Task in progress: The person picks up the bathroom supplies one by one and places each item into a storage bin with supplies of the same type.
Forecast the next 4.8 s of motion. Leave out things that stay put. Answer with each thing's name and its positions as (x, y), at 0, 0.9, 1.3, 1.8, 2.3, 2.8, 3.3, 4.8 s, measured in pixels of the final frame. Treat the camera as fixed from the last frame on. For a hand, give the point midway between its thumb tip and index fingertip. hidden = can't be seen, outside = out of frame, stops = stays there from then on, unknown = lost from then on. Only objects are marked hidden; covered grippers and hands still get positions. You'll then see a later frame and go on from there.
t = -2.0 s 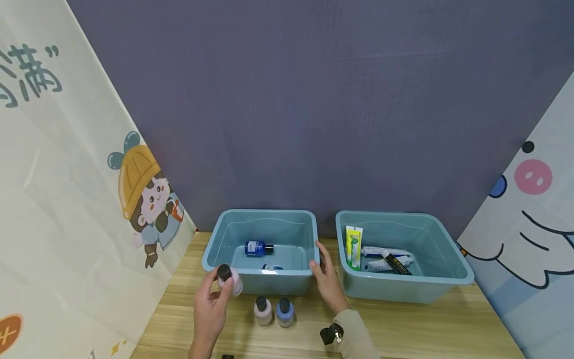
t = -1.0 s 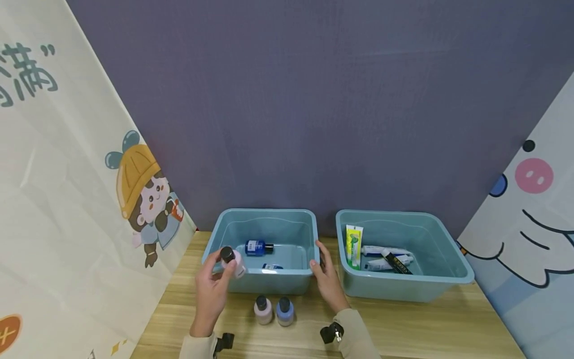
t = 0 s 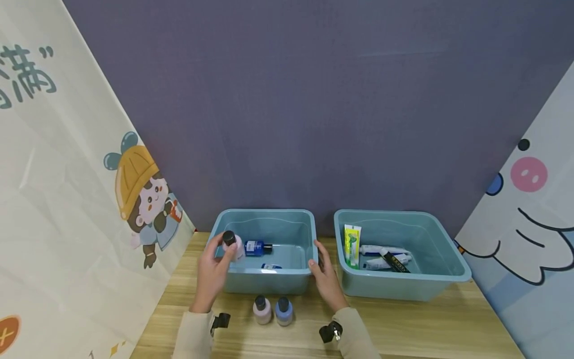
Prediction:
pink bottle with black cap: (233, 245) (232, 236) (233, 233) (233, 229) (234, 230) (233, 230) (235, 228) (235, 256)
left hand: (234, 241) (233, 229) (232, 225) (233, 221) (237, 223) (235, 221) (235, 222) (229, 223)

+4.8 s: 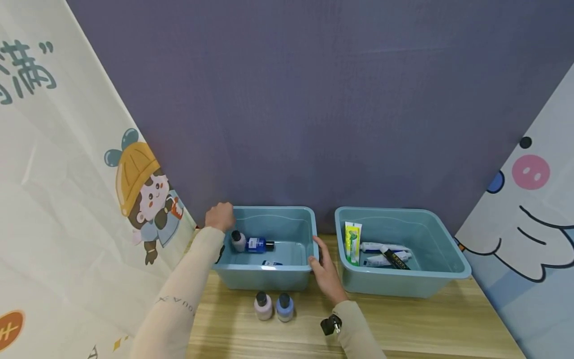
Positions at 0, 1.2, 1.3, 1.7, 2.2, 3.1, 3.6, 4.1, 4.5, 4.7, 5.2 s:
left hand: (230, 220) (239, 223) (240, 224) (243, 232) (241, 246) (245, 275) (259, 290) (266, 297) (268, 300) stops

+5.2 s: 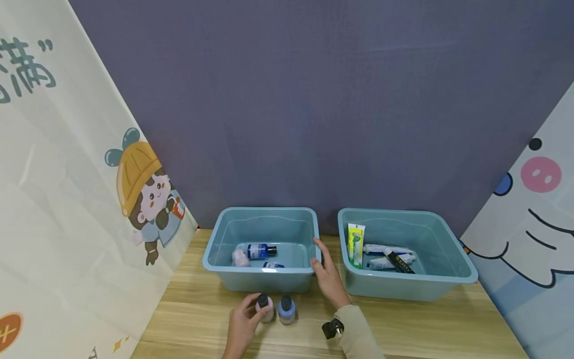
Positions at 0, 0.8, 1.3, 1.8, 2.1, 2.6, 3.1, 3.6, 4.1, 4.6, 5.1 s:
pink bottle with black cap: (265, 308) (259, 302) (256, 297) (253, 293) (250, 291) (248, 289) (247, 287) (246, 285) (245, 279) (242, 270) (242, 260)
left hand: (269, 305) (259, 296) (256, 291) (254, 288) (251, 286) (249, 282) (248, 281) (246, 278) (243, 272) (241, 262) (241, 254)

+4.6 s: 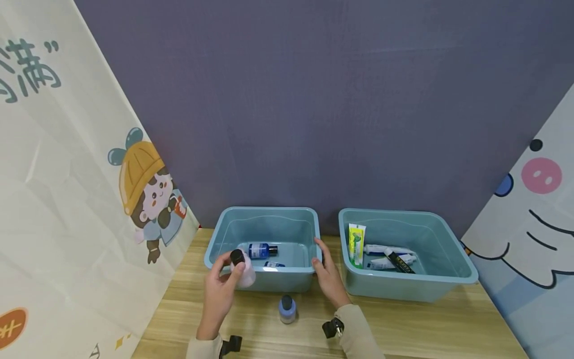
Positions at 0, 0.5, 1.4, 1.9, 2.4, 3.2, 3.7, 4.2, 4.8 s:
pink bottle with black cap: (243, 268) (243, 259) (244, 244) (246, 234) (245, 225) stops
left hand: (241, 261) (242, 253) (245, 237) (247, 226) (247, 218) (250, 213) (250, 213) (248, 212) (245, 214)

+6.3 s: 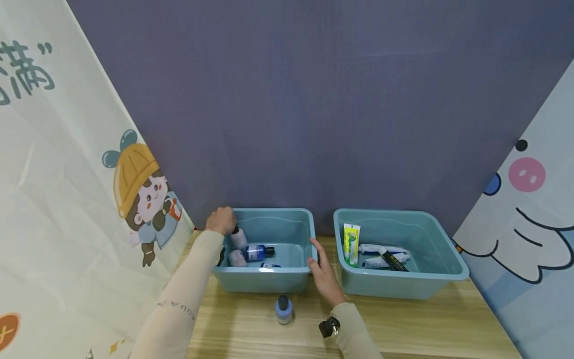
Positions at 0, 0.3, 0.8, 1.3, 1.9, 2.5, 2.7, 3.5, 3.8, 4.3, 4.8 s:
left hand: (232, 223) (233, 224) (241, 222) (241, 224) (244, 246) (249, 274) (256, 281) (279, 297) (282, 298) (286, 301) (289, 304)

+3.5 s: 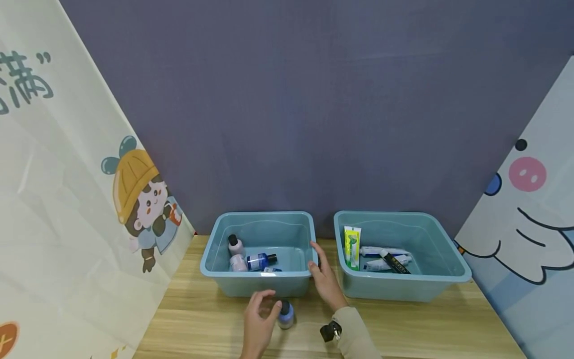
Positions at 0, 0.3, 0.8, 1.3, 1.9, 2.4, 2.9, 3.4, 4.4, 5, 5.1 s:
light blue bottle with black cap: (285, 314) (285, 314) (285, 313) (285, 314) (285, 314) (284, 313) (279, 310) (279, 309) (273, 300) (270, 297) (269, 296)
left hand: (280, 301) (283, 302) (287, 305) (290, 309) (290, 309) (289, 309) (284, 306) (284, 306) (274, 295) (272, 290) (271, 289)

